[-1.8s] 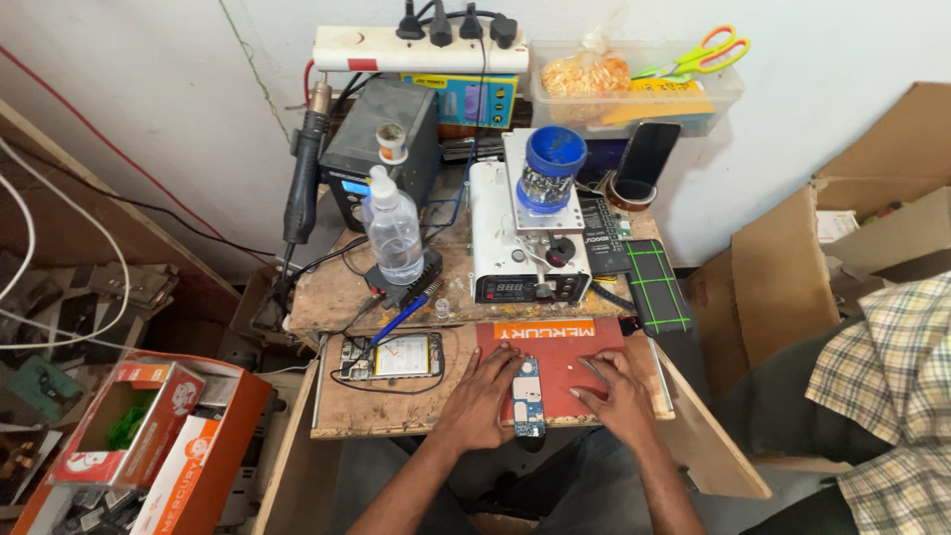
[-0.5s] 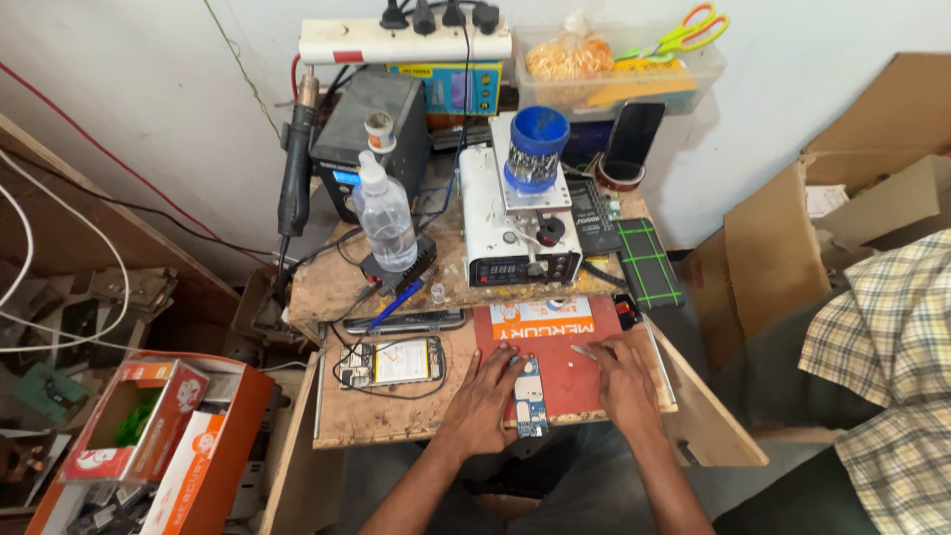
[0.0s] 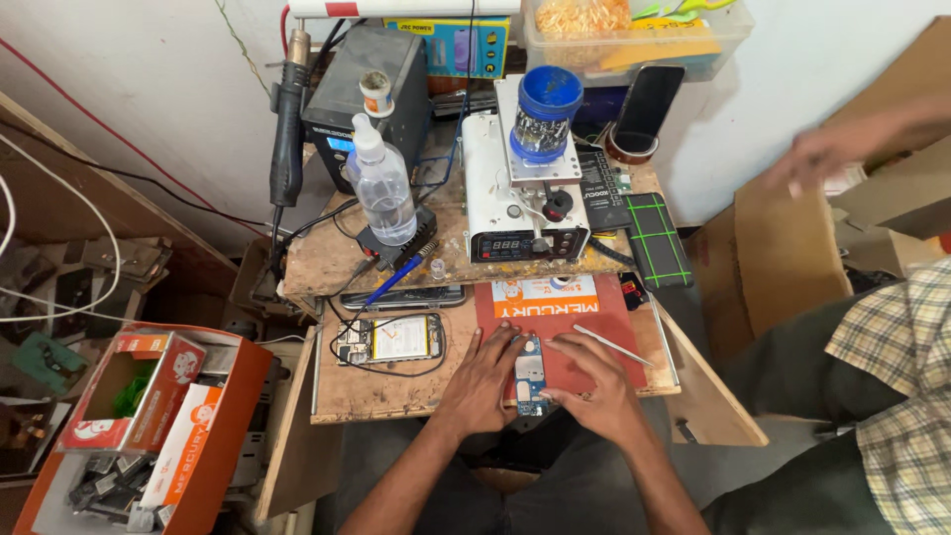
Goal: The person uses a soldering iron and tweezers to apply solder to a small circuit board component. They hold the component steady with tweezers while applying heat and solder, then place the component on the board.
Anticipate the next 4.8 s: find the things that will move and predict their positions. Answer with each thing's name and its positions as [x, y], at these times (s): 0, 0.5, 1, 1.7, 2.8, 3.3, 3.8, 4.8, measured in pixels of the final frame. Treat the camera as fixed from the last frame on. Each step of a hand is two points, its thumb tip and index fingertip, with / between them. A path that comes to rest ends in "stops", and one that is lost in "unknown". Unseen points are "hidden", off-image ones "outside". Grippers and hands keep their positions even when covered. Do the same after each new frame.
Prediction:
left hand: [512, 407]/[522, 331] [513, 411]/[524, 332] [519, 414]/[527, 332] [527, 416]/[521, 331] [364, 470]/[359, 435] [368, 464]/[373, 441] [403, 451]/[403, 429] [392, 442]/[392, 412]
right hand: [544, 389]/[549, 338] [581, 357]/[581, 343] [571, 362]/[572, 354] [573, 364]/[572, 352] unknown

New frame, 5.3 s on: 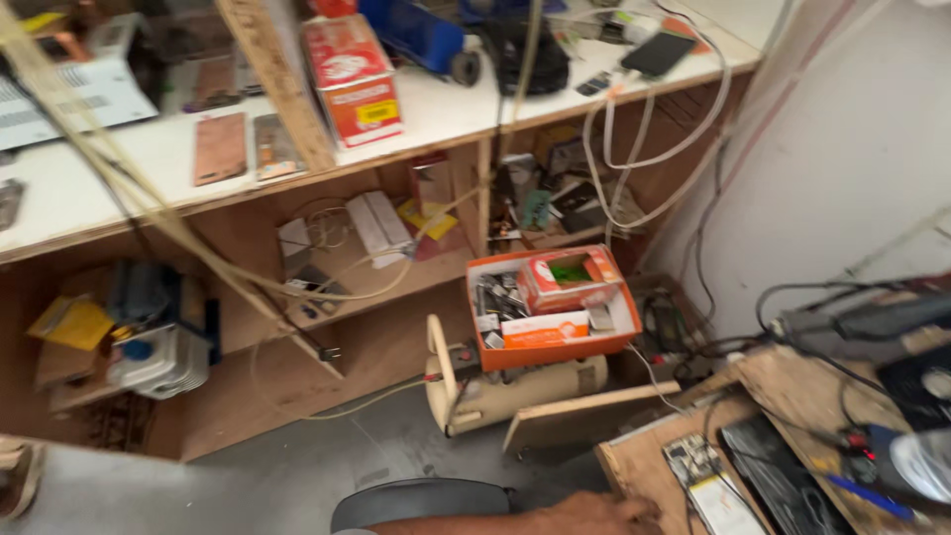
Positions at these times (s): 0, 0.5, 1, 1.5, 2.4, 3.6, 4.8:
wooden pull-out work tray: [736, 513] outside outside stops

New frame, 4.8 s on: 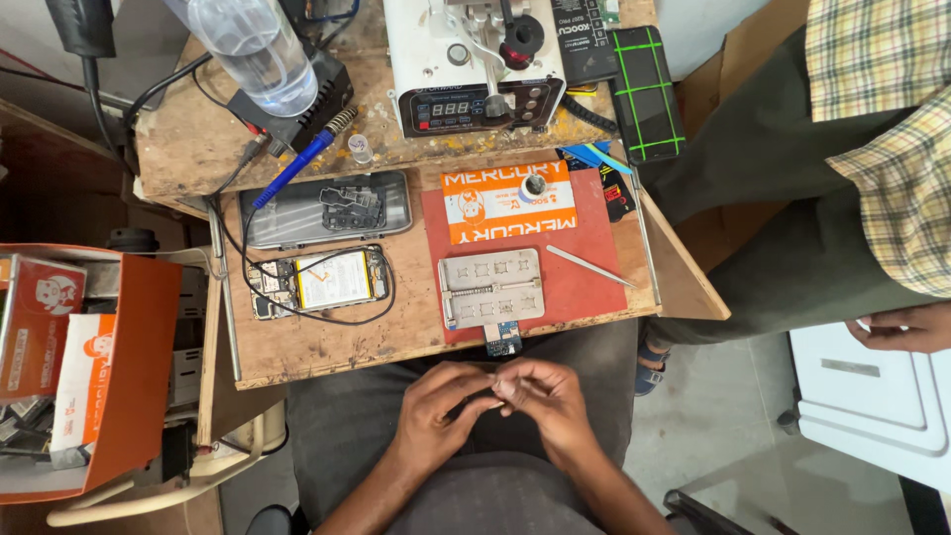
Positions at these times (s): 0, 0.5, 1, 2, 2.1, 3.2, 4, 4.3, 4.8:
metal tweezers: [588, 266] [588, 266] [591, 265] [590, 291] [586, 299] [524, 411] [522, 424] [521, 418] [513, 416]
tiny silver component: [495, 385] [476, 393] [466, 393] [451, 355] [437, 347] [455, 366] [464, 374] stops
left hand: [494, 404]/[490, 383] [469, 392]/[470, 387] [459, 393]/[459, 384] [446, 360]/[440, 353] [436, 344]/[433, 340] [452, 362]/[456, 357] [461, 370]/[468, 363] stops
right hand: [503, 389]/[499, 385] [521, 379]/[513, 365] [614, 282]/[623, 271] [614, 304]/[593, 285] [608, 309]/[594, 297] [518, 398]/[496, 395] [508, 407]/[481, 412] [506, 404]/[480, 405] [499, 409]/[482, 406]

